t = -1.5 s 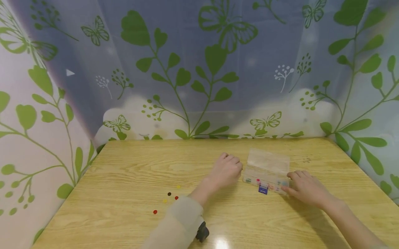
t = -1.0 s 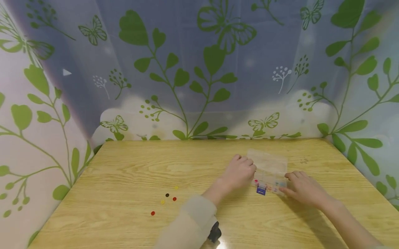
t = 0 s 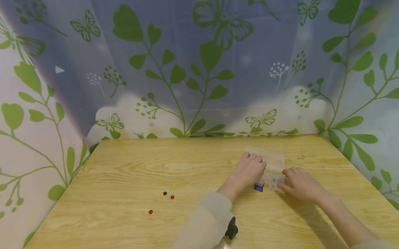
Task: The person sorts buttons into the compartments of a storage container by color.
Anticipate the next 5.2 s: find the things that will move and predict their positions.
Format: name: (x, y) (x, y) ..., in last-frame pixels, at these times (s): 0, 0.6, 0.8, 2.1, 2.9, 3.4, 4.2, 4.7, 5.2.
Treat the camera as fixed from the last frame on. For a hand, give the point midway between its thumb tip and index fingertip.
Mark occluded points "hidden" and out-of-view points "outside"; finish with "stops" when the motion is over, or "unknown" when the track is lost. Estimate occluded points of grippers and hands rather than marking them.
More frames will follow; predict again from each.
left hand: (259, 166) (261, 170) (260, 170) (241, 164) (210, 167) (195, 173) (169, 181) (163, 184) (165, 189)

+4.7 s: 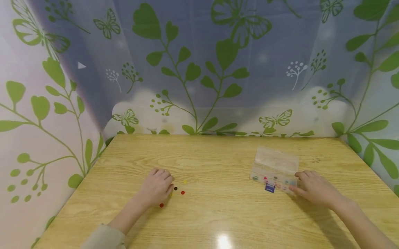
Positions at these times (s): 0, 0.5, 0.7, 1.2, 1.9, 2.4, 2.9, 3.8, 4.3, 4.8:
left hand: (175, 180) (176, 185) (176, 186) (176, 186) (180, 183) (186, 180) (194, 176) (217, 169) (225, 168) (238, 167)

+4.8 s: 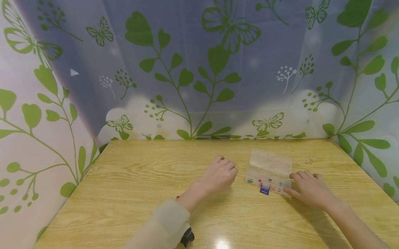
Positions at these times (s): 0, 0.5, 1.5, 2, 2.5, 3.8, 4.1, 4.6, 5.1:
left hand: (232, 170) (243, 169) (261, 170) (267, 172) (267, 174) (267, 174) (262, 171) (251, 170) (243, 171)

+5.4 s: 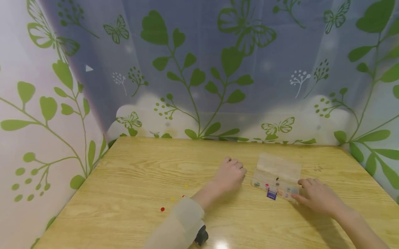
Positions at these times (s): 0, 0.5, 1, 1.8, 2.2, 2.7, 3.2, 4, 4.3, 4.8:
left hand: (241, 171) (225, 168) (213, 167) (196, 169) (190, 175) (185, 178) (185, 181) (186, 184) stops

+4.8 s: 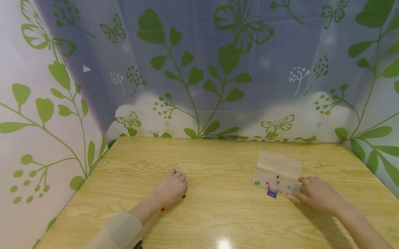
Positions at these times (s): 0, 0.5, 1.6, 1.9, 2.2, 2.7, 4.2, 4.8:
left hand: (185, 184) (185, 183) (202, 170) (211, 169) (220, 168) (236, 165) (263, 171) (262, 173)

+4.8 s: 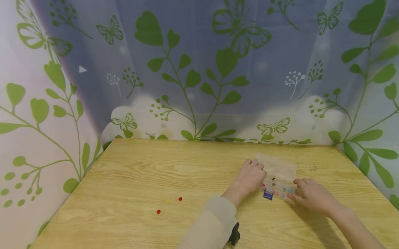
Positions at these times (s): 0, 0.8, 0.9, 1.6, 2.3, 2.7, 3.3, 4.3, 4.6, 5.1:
left hand: (258, 175) (248, 165) (247, 164) (240, 166) (221, 172) (206, 173) (180, 180) (169, 196) stops

